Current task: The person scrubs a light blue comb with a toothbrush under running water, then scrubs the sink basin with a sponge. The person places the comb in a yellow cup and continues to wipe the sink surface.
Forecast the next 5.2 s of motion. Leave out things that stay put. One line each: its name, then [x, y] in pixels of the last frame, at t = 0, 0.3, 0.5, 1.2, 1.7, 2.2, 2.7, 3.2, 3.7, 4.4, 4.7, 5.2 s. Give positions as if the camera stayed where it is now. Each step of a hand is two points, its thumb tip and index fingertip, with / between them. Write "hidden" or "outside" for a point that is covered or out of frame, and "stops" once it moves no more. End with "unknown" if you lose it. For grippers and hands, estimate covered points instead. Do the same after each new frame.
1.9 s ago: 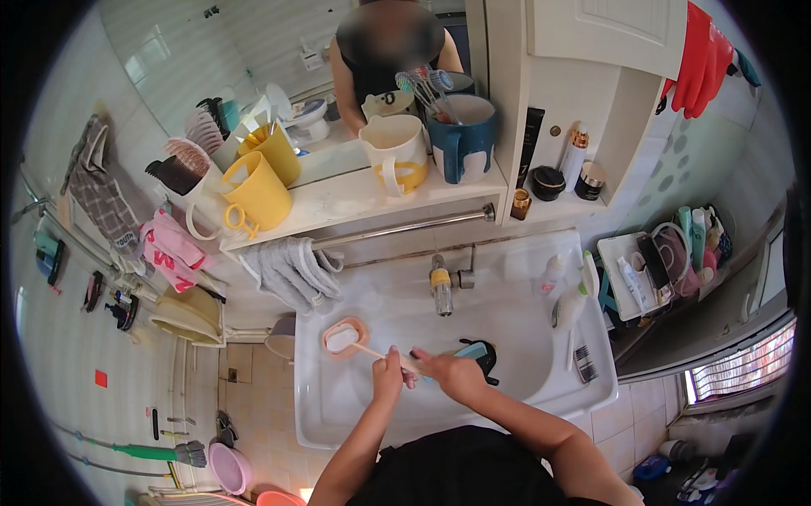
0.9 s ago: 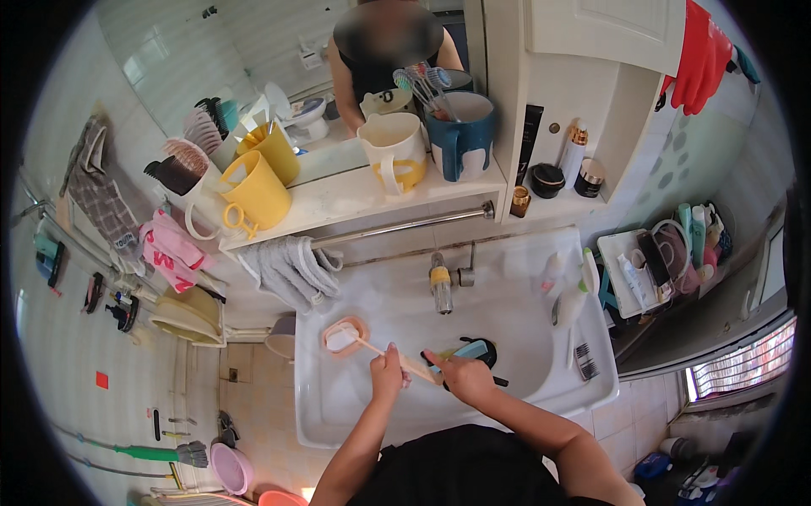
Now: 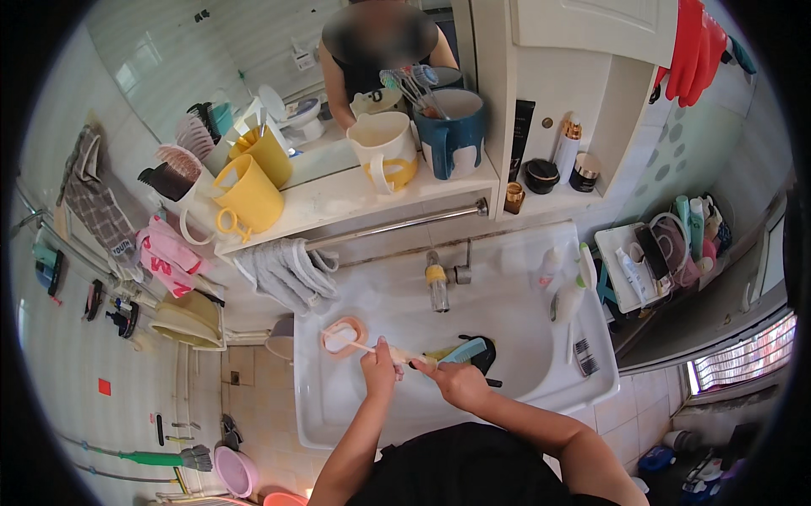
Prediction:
peach rat-tail comb: [397, 354] [396, 351] [393, 351] [405, 359] [428, 370] [428, 362] [423, 358] [444, 350] [429, 351] [427, 344] [429, 340] [426, 334]
black toothbrush: [418, 367] [420, 367] [418, 364] [432, 350] [445, 362] [445, 351] [445, 340] [465, 335] [451, 343] [445, 336] stops
left hand: [381, 340]/[395, 359] [380, 337]/[394, 355] [379, 337]/[393, 354] [401, 349]/[415, 357] [421, 355]/[434, 357] [424, 346]/[440, 346] [430, 341]/[442, 339] [441, 333]/[449, 327] [425, 332]/[437, 328] [424, 321]/[438, 317] [430, 316]/[443, 312] [425, 310]/[436, 305]
right hand: [440, 377]/[418, 364] [442, 378]/[418, 360] [439, 375]/[415, 358] [443, 360]/[433, 341] [457, 378]/[448, 355] [445, 382]/[437, 360] [451, 359]/[448, 333] [475, 353]/[465, 330] [464, 360]/[452, 338] [459, 354]/[448, 328] [460, 343]/[458, 339] [458, 347]/[453, 337]

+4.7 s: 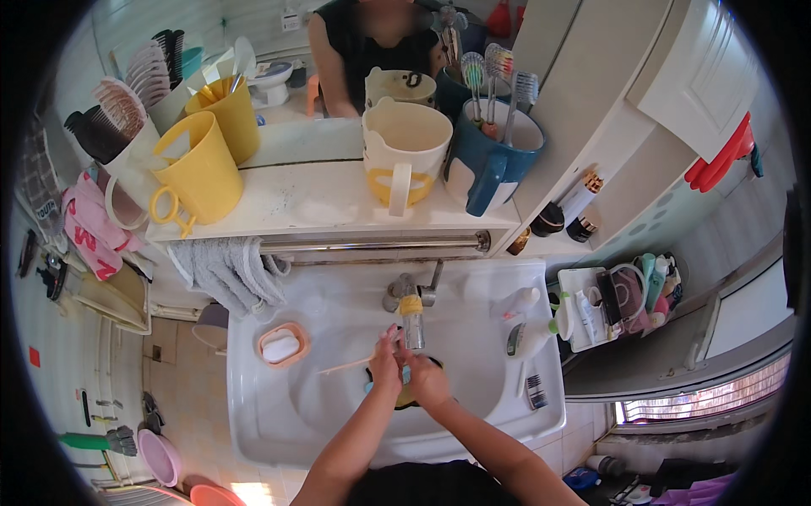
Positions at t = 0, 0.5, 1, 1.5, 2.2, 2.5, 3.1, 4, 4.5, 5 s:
peach rat-tail comb: [378, 358] [376, 352] [379, 355] [380, 350] [373, 340] [398, 348] [400, 370] [400, 359] [419, 339] [414, 345]
black toothbrush: [397, 358] [396, 358] hidden hidden [418, 348] [419, 357] [435, 360] [423, 335] [455, 337] [452, 371]
left hand: [382, 334]/[395, 329] [378, 328]/[389, 321] [384, 331]/[398, 327] [386, 328]/[401, 322] [364, 319]/[383, 311] [391, 326]/[405, 320] [412, 362]/[412, 354] [400, 367]/[412, 378] [401, 351]/[409, 341] [409, 346]/[413, 336]
right hand: [412, 367]/[410, 361] [410, 371]/[406, 359] [416, 365]/[413, 356] [417, 362]/[413, 351] [422, 365]/[419, 352] [421, 367]/[413, 351] [440, 370]/[433, 352] [417, 337]/[411, 336] [436, 325]/[431, 326] [445, 344]/[439, 344]

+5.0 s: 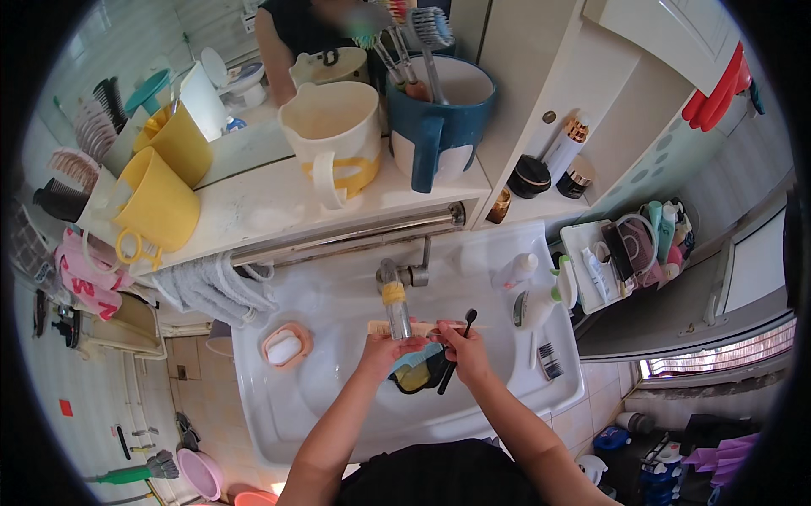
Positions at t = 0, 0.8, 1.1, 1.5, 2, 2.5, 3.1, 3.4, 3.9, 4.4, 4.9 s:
peach rat-tail comb: [413, 329] [421, 332] [408, 335] [412, 325] [417, 330] [389, 327] [402, 331] [420, 320] [416, 319] [406, 330] [420, 323]
black toothbrush: [456, 352] [451, 365] [436, 361] [447, 338] [431, 335] [406, 338] [437, 354] [438, 350] [442, 343] [438, 346] [435, 355]
left hand: [408, 331]/[411, 319] [390, 327]/[400, 321] [370, 328]/[381, 320] [378, 330]/[386, 320] [390, 337]/[398, 332] [373, 324]/[374, 321] [369, 328]/[387, 324] [382, 327]/[397, 324] [376, 327]/[391, 324] [373, 331]/[388, 325] [382, 328]/[398, 324]
right hand: [445, 324]/[440, 325] [449, 331]/[443, 334] [435, 329]/[428, 332] [443, 334]/[443, 339] [426, 338]/[428, 339] [402, 342]/[406, 342] [440, 372]/[434, 352] [441, 371]/[437, 355] [448, 367]/[446, 351] [448, 366]/[446, 351] [443, 370]/[439, 367]

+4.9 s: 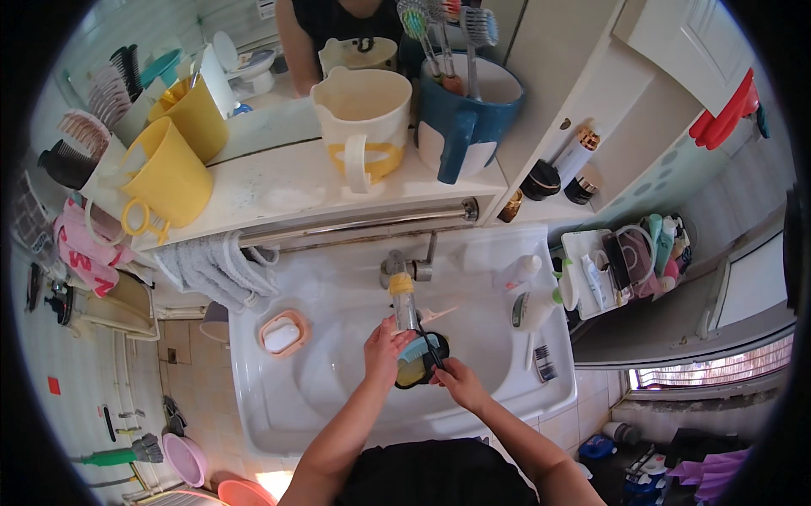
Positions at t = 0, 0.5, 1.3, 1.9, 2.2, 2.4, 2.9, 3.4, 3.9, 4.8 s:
black toothbrush: [433, 350] [430, 349] [414, 349] [414, 347] [436, 328] [432, 339] [429, 342] [427, 348] [447, 352] [439, 342]
left hand: [383, 320]/[398, 317] [383, 319]/[401, 315] [381, 315]/[400, 308] [388, 322]/[400, 316] [389, 319]/[397, 314] [392, 322]/[393, 312] [390, 322]/[391, 313] [390, 316]/[396, 312] [412, 323]/[419, 316] [422, 309]/[425, 302]
right hand: [440, 366]/[436, 363] [436, 359]/[432, 343] [423, 365]/[420, 347] [421, 365]/[418, 345] [437, 347]/[437, 329] [432, 356]/[431, 336] [439, 351]/[438, 333] [435, 359]/[434, 342] [453, 366]/[451, 348] [447, 356]/[445, 337]

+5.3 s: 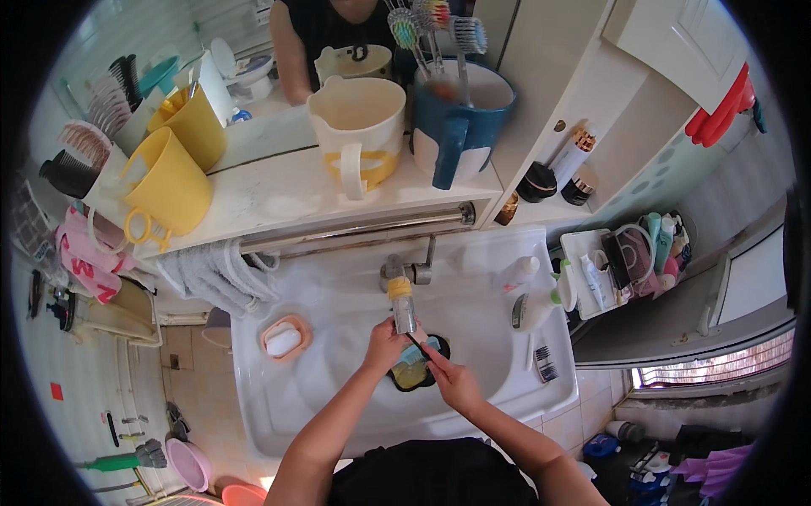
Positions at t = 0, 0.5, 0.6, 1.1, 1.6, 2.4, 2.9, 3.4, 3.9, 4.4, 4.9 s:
peach rat-tail comb: [418, 330] [415, 335] [405, 331] [380, 325] [371, 330] [389, 334] [427, 342] [424, 345] [427, 336] [417, 341] [404, 337]
black toothbrush: [426, 354] [447, 341] [449, 341] [429, 333] [412, 322] [450, 331] [469, 354] [472, 355] [468, 350] [468, 343] [458, 340]
left hand: [410, 327]/[416, 321] [396, 328]/[404, 321] [385, 326]/[395, 318] [350, 328]/[359, 315] [354, 340]/[363, 327] [361, 331]/[368, 322] [408, 330]/[415, 316] [402, 337]/[409, 313] [411, 328]/[419, 305] [396, 333]/[401, 323] [393, 350]/[399, 342]
right hand: [437, 365]/[434, 349] [452, 353]/[452, 334] [452, 355]/[451, 338] [428, 335]/[421, 329] [406, 321]/[394, 317] [437, 334]/[429, 333] [456, 356]/[450, 350] [458, 358]/[454, 349] [456, 352]/[451, 344] [454, 348]/[449, 341] [454, 349]/[458, 333]

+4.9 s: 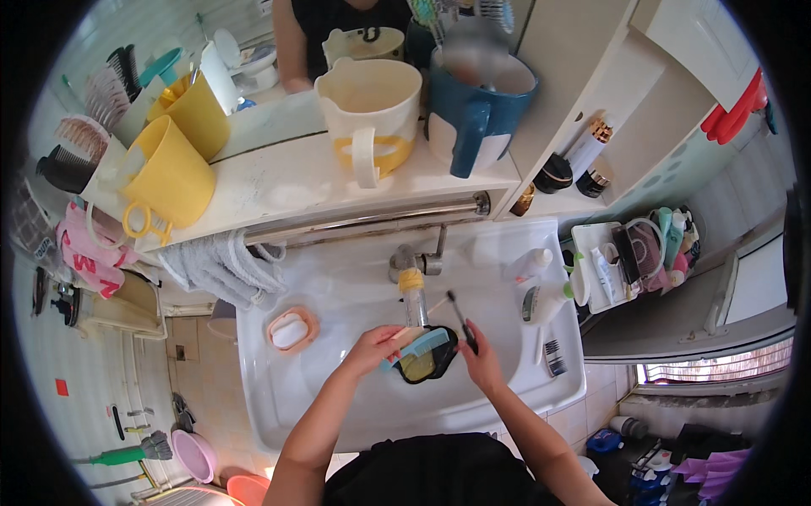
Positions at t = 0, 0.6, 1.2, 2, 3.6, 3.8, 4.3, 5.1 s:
peach rat-tail comb: [413, 329] [410, 331] [411, 324] [430, 332] [379, 333] [386, 329] stops
black toothbrush: [468, 333] [437, 351] [434, 359] [460, 362] [419, 335] stops
left hand: [402, 342]/[409, 334] [408, 347]/[413, 327] [408, 347]/[412, 327] [421, 355]/[427, 344] [395, 320]/[403, 319] [397, 321]/[407, 318] [411, 324]/[413, 312] [405, 319]/[411, 315]
right hand: [464, 342]/[468, 325] [447, 367]/[439, 348] [447, 376]/[435, 354] [447, 367]/[449, 364] [429, 356]/[424, 332] [430, 353]/[426, 328] [433, 343]/[429, 323] [433, 351]/[428, 327]

